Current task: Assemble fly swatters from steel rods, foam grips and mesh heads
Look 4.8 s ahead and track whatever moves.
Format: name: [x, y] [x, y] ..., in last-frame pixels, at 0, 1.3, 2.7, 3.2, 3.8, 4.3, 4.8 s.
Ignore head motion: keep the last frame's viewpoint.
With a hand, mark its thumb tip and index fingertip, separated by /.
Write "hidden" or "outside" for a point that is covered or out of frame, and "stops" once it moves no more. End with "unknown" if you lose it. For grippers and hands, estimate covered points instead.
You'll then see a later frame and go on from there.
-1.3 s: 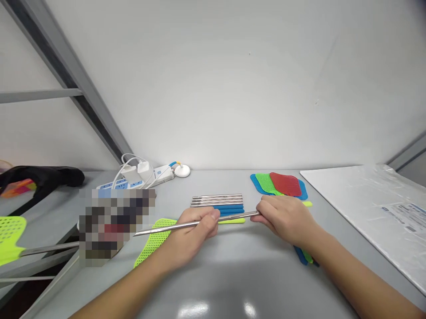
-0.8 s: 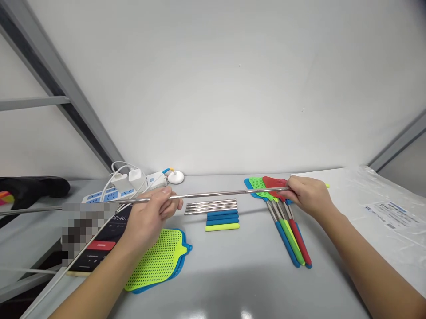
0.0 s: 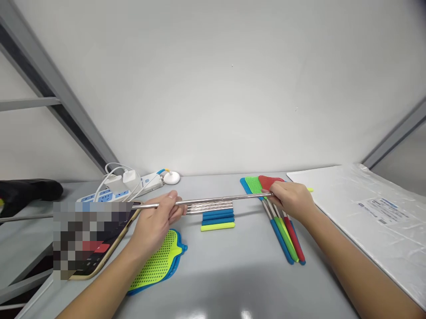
lime fly swatter with telescopic steel shaft: [145, 206] [140, 235] [173, 221] [194, 247] [242, 204] [271, 208] [275, 207]
left hand: [179, 196]/[169, 220] [212, 214]/[208, 242] [150, 202]/[172, 200] [191, 224]/[218, 226] [217, 231]/[222, 214] [233, 272]/[239, 264] [225, 251]/[226, 263]
right hand: [268, 191]/[277, 199] [238, 215]/[252, 228] [246, 207]/[262, 221] [221, 253]/[221, 249] [259, 222]/[258, 222] [278, 201]/[280, 211] [281, 209]/[281, 213]

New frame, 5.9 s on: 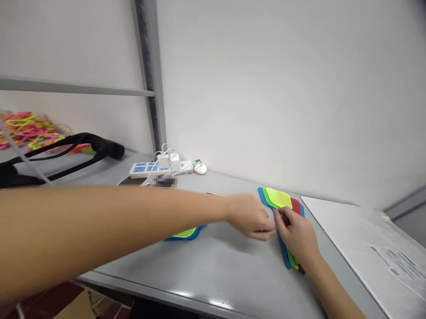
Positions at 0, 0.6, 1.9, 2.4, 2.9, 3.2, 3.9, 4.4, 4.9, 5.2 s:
left hand: [270, 233]/[257, 230] [271, 209]/[261, 212] [252, 200]/[245, 203] [243, 201]/[236, 204] [259, 194]/[251, 198] [253, 197]/[246, 200] [231, 219]/[225, 220] [234, 226]/[230, 219] [252, 237]/[248, 224] [238, 232]/[240, 217]
right hand: [275, 214]/[279, 221] [271, 210]/[274, 214] unknown

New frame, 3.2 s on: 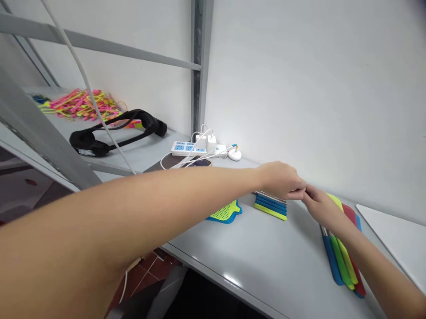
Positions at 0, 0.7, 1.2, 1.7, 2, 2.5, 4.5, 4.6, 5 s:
telescopic steel rod: hidden [302, 189] [305, 190] [308, 193] [300, 194] [336, 194] [352, 199] [355, 200] [373, 202]
lime foam grip: [271, 212] [271, 212] [271, 212] [271, 212] [271, 212] [277, 214] hidden outside [308, 201]
left hand: [302, 191]/[290, 194] [269, 210]/[261, 210] [273, 218]/[267, 210] [291, 234]/[286, 219] [275, 225]/[279, 210] [276, 227]/[274, 219] unknown
right hand: [297, 191]/[299, 200] [304, 199]/[309, 212] [305, 200]/[310, 214] [307, 203]/[313, 216] [303, 205]/[302, 214] [327, 203]/[314, 200] [327, 205]/[320, 208] [332, 202]/[323, 208] [358, 198]/[344, 204]

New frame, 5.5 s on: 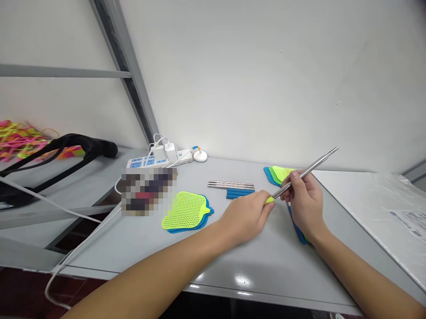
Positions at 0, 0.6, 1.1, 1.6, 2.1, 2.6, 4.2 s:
telescopic steel rod: [305, 173] [289, 178] [281, 193] [271, 184] [268, 189] [260, 196] [236, 168]
lime foam grip: [265, 203] [261, 202] [263, 213] [256, 214] [253, 211] [251, 208] [227, 178]
lime mesh swatter head: [186, 211] [186, 211] [186, 211] [186, 211] [186, 211] [186, 211] [230, 243]
left hand: [272, 204]/[269, 209] [273, 199]/[272, 207] [278, 208]/[278, 213] [271, 214]/[271, 214] [270, 216]/[272, 214] [264, 198]/[261, 205] [239, 169]/[231, 179]
right hand: [293, 173]/[288, 180] [279, 177]/[271, 177] [291, 161]/[287, 189] [257, 173]/[264, 198] [252, 181]/[261, 203] [261, 189]/[258, 174] [223, 258]/[220, 216]

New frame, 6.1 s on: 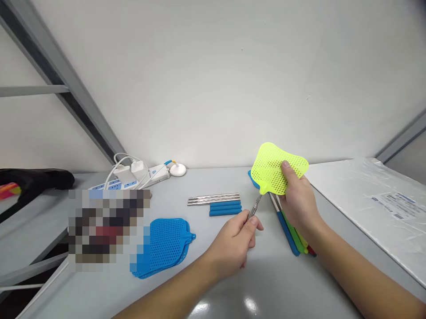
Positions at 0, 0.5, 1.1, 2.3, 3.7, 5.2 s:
telescopic steel rod: [252, 214] [249, 219] [247, 213] [248, 199] [290, 175] [278, 176]
lime foam grip: [235, 250] [231, 263] [230, 257] [214, 260] [178, 207] [171, 208]
lime mesh swatter head: [278, 168] [269, 176] [266, 168] [282, 153] hidden hidden
left hand: [256, 216]/[261, 230] [253, 213]/[254, 237] [255, 213]/[253, 231] [251, 207]/[253, 226] [232, 201]/[214, 203] [230, 202]/[208, 202]
right hand: [284, 161]/[275, 160] [272, 169]/[268, 174] [258, 179]/[263, 193] [252, 189]/[247, 196] [262, 178]/[262, 186] [301, 164]/[296, 170]

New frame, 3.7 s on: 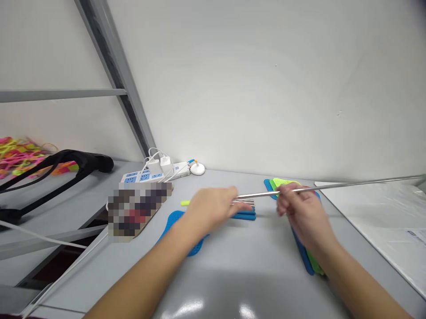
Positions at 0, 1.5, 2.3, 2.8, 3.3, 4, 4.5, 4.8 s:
telescopic steel rod: [313, 189] [299, 189] [315, 185] [305, 193] [289, 188] [278, 209] [274, 200] [293, 188]
lime foam grip: [200, 202] [192, 202] [223, 192] [230, 198] [217, 190] [252, 214] [272, 213] [301, 202]
lime mesh swatter head: hidden hidden hidden [394, 185] [384, 182] [342, 200] [287, 149] [269, 147]
left hand: [250, 205]/[231, 204] [248, 206]/[225, 203] [240, 196]/[221, 200] [248, 197]/[228, 200] [234, 190]/[213, 201] [269, 210]/[249, 224] [276, 225]/[280, 215] [280, 249]/[285, 254]
right hand: [283, 188]/[282, 196] [325, 180]/[319, 186] [323, 178]/[307, 184] [291, 185]/[276, 190] [366, 176]/[331, 170] [308, 193]/[282, 182] [267, 202]/[257, 206] [294, 193]/[293, 183]

